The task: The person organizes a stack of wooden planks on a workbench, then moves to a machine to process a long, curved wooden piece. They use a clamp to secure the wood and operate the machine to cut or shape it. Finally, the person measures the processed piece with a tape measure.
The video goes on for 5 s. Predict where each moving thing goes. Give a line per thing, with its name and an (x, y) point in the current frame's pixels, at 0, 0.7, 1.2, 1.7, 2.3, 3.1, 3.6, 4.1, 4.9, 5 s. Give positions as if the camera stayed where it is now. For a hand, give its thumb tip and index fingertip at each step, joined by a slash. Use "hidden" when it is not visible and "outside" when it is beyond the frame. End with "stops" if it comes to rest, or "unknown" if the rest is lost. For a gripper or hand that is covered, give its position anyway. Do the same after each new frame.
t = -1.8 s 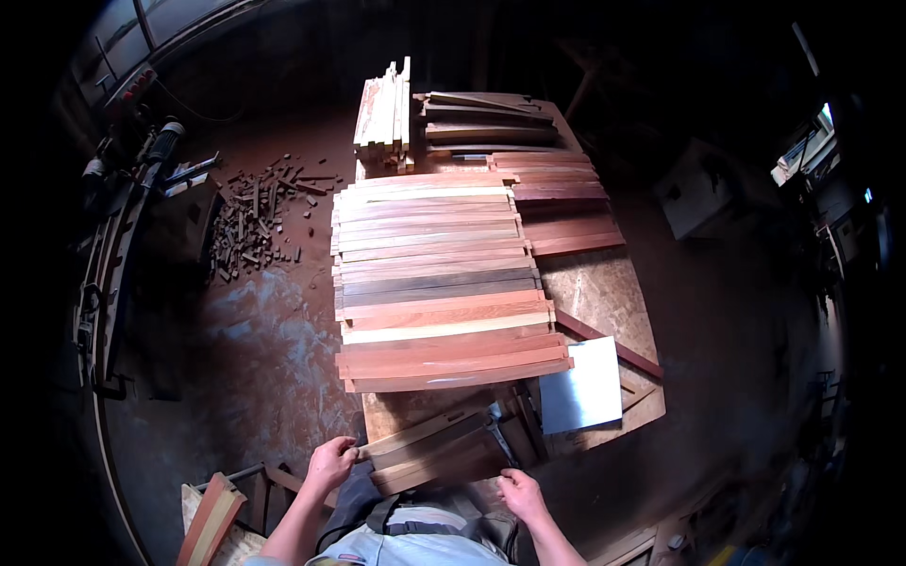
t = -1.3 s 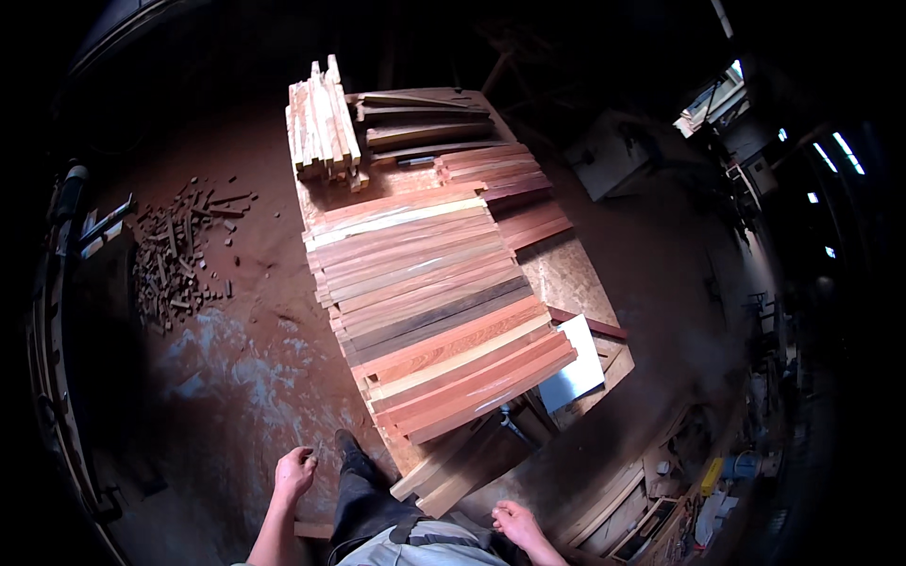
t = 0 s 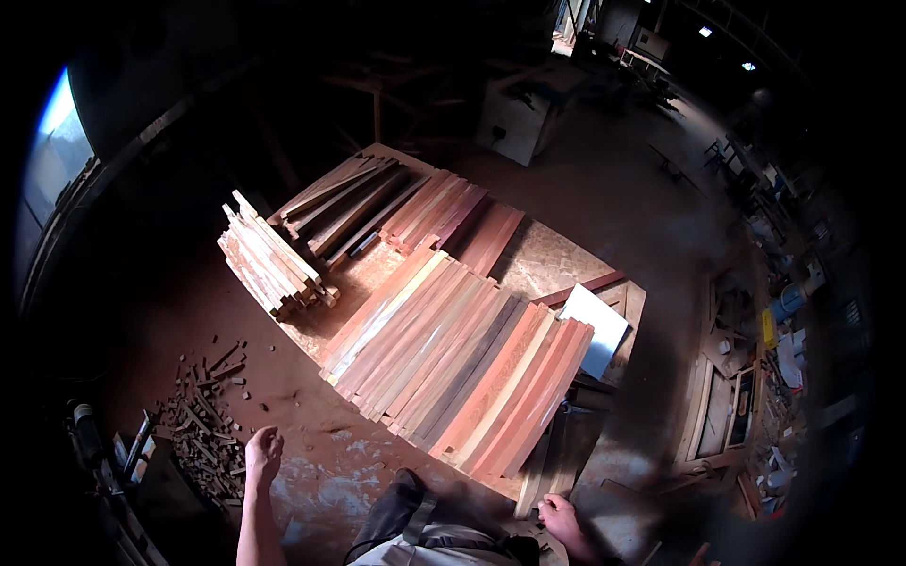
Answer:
bunch of salmon and tan wood strips: (418, 208) (418, 208) (418, 208) (418, 208) (419, 192) (421, 198) (415, 195) (424, 209) (513, 369) (514, 372)
left hand: (279, 439)/(276, 431) (360, 305)/(363, 297) (404, 260)/(395, 223) (405, 258)/(402, 230) (402, 251)/(400, 226) (409, 241)/(399, 207) (397, 218)/(399, 207) (368, 246)/(372, 230) (476, 428)/(465, 370) (482, 434)/(470, 373)
right hand: (540, 504)/(541, 498) (467, 552)/(463, 553) outside outside outside outside outside (510, 418)/(567, 416) (509, 402)/(557, 396) (512, 400)/(555, 394)

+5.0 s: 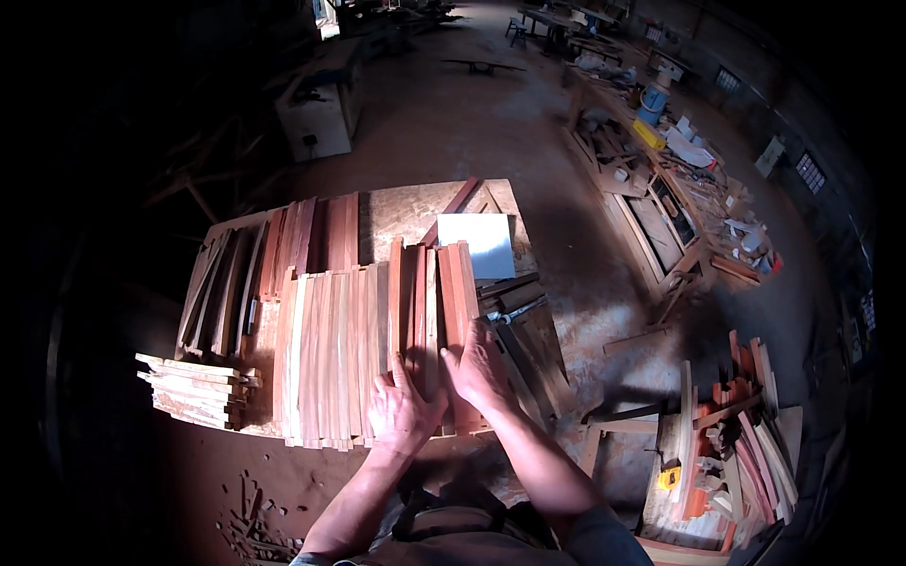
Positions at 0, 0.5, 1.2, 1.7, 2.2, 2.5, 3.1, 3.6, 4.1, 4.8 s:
bunch of purple and brown wood strips: (300, 239) (300, 239) (300, 239) (301, 239) (302, 242) (277, 240) (348, 323) (381, 337) (385, 338) (394, 339)
left hand: (441, 396)/(391, 355) (422, 361)/(388, 342) (316, 276)/(307, 268) (323, 256)/(288, 245) (321, 252)/(288, 243) (283, 245)/(277, 237) (362, 360)/(320, 321) (390, 366)/(348, 336) (405, 361)/(349, 337) (379, 356)/(355, 316)
right hand: (446, 350)/(478, 319) (453, 347)/(483, 327) (440, 360)/(479, 319) (457, 379)/(494, 335) (456, 377)/(487, 336) (451, 377)/(483, 334) (431, 355)/(472, 322) (431, 350)/(471, 318) (432, 350)/(471, 318) (451, 363)/(491, 323)

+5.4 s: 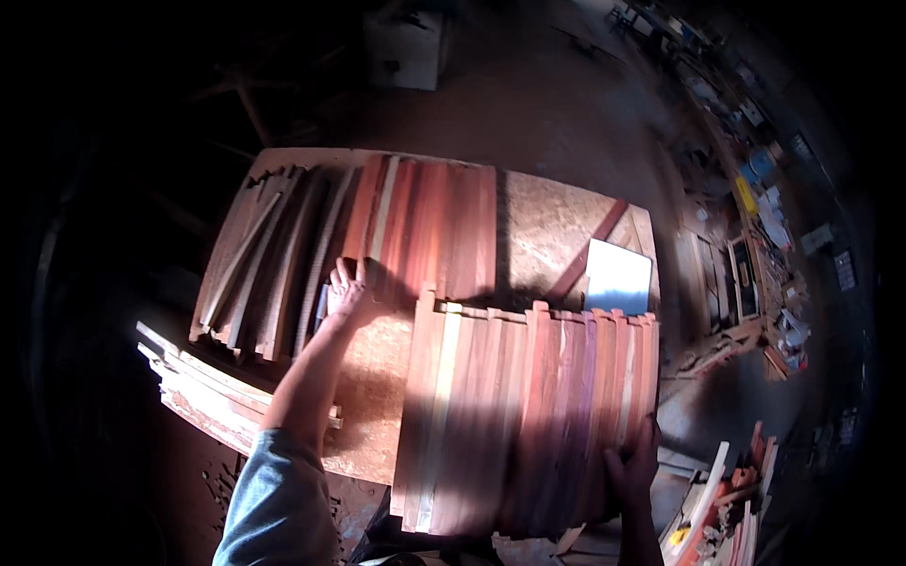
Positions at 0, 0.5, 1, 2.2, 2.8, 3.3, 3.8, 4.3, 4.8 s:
bunch of orange and cream wood strips: (369, 224) (363, 223) (363, 217) (475, 417) (494, 411) stops
bunch of red wood strips: (411, 229) (411, 229) (411, 229) (411, 229) (411, 229) (411, 229) (404, 221) (400, 225) (394, 218)
left hand: (389, 315)/(358, 255) (357, 297)/(351, 254) (371, 262)/(343, 235) (484, 497)/(456, 460) (444, 464)/(422, 424) (398, 299)/(371, 267) (415, 298)/(396, 258) (394, 288)/(399, 263) (391, 267)/(374, 239)
right hand: (609, 456)/(647, 418) (605, 458)/(646, 420) (603, 458)/(648, 422) (595, 434)/(642, 402) (598, 434)/(642, 402) (610, 448)/(649, 414) (609, 458)/(649, 418) stops

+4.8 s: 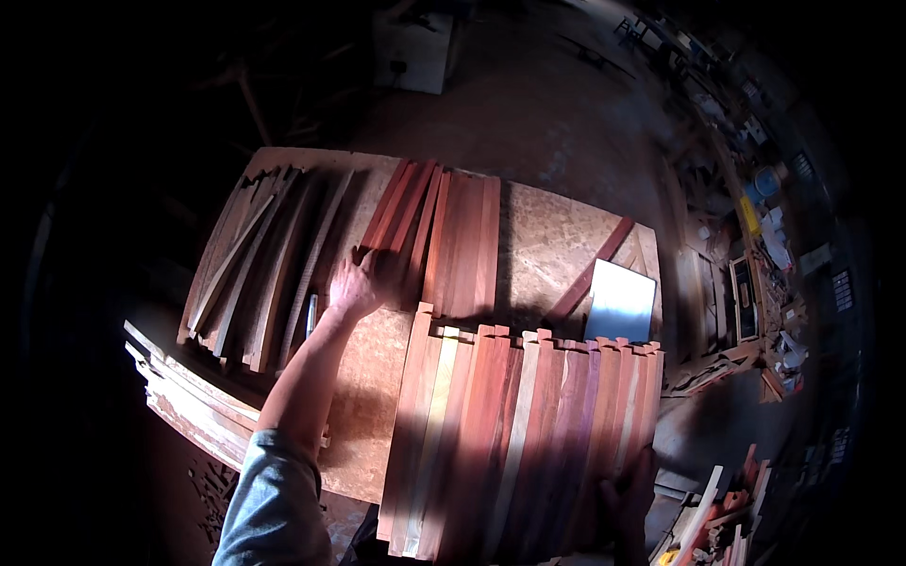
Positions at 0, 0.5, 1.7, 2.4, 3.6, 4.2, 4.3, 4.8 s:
bunch of red wood strips: (395, 228) (380, 236) (421, 446) (414, 430) stops
bunch of reddish-brown wood strips: (446, 242) (446, 242) (446, 242) (446, 242) (443, 236) (441, 235) (439, 235) (417, 228)
left hand: (389, 279)/(373, 249) (376, 279)/(349, 247) (398, 475)/(344, 425) (396, 326)/(373, 302) (435, 309)/(451, 283) (440, 296)/(440, 277) (442, 292)/(435, 267) (414, 272)/(400, 234)
right hand: (599, 488)/(645, 452) (597, 483)/(640, 446) (605, 456)/(647, 423) (620, 463)/(631, 451) (621, 473)/(639, 447) (620, 479)/(640, 447) (620, 478)/(641, 446) (613, 473)/(637, 450)

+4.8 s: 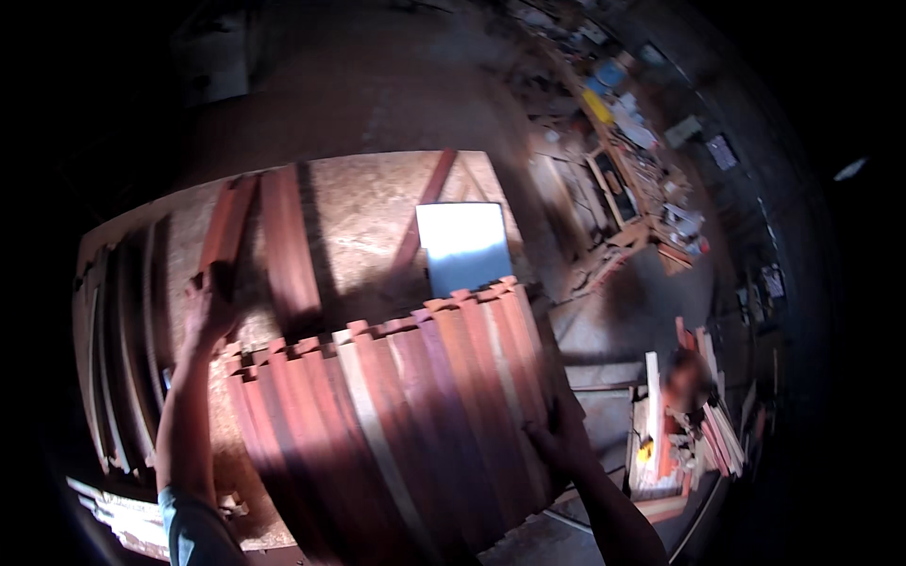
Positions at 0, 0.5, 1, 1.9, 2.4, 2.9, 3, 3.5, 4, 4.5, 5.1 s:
bunch of reddish-brown wood strips: (224, 255) (222, 257) (142, 348) (515, 437) (501, 400) (503, 394) (502, 389) (522, 387) stops
bunch of dusky red wood strips: (289, 249) (289, 249) (289, 249) (289, 249) (289, 249) (289, 249) (289, 249) (289, 249) (289, 249) (289, 249) (252, 252)
left hand: (241, 299)/(215, 267) (228, 296)/(200, 268) (129, 368)/(131, 345) (548, 517)/(515, 488) (563, 460)/(527, 428) (549, 501)/(537, 470) (549, 497)/(537, 467) (517, 505)/(484, 471) (269, 299)/(239, 250) (273, 284)/(294, 262) (257, 298)/(277, 273)
right hand: (526, 425)/(543, 390) (526, 424)/(539, 398) (533, 402)/(534, 390) (540, 475)/(534, 420) (531, 394)/(526, 367) (536, 428)/(541, 382) (536, 427)/(541, 381) (524, 445)/(559, 378) (513, 456)/(555, 399) (515, 468)/(561, 409) (514, 470)/(562, 409)

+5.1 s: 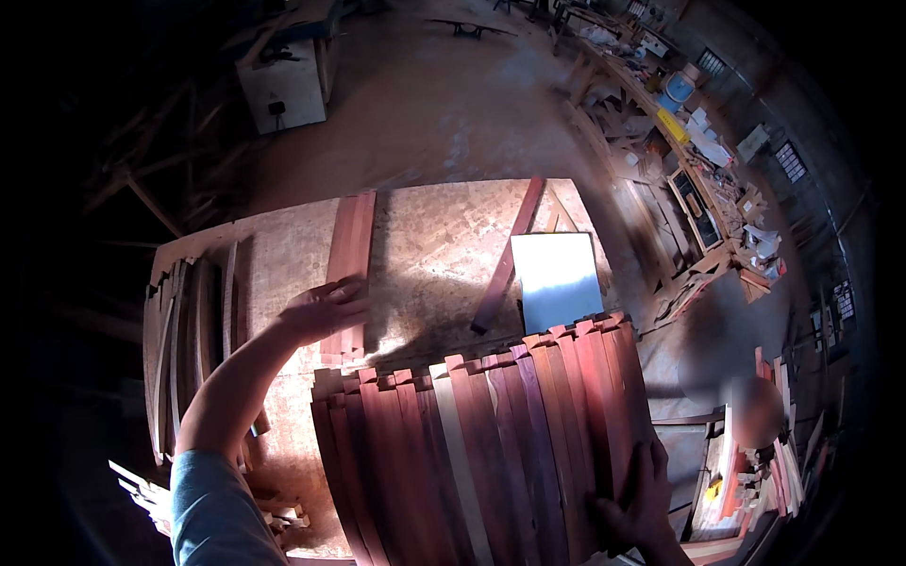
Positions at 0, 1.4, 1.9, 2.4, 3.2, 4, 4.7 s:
bunch of dusky red wood strips: (347, 276) (383, 408) (560, 486) (571, 473) (574, 472) (579, 465) (579, 465)
left hand: (348, 320)/(370, 298) (356, 483)/(326, 398) (558, 509)/(513, 476) (587, 498)/(548, 477) (567, 552)/(571, 524) outside outside
right hand: (590, 504)/(645, 445) (590, 488)/(636, 429) (581, 471)/(623, 420) (601, 452)/(618, 416) (605, 456)/(623, 405) (609, 530)/(605, 530) outside

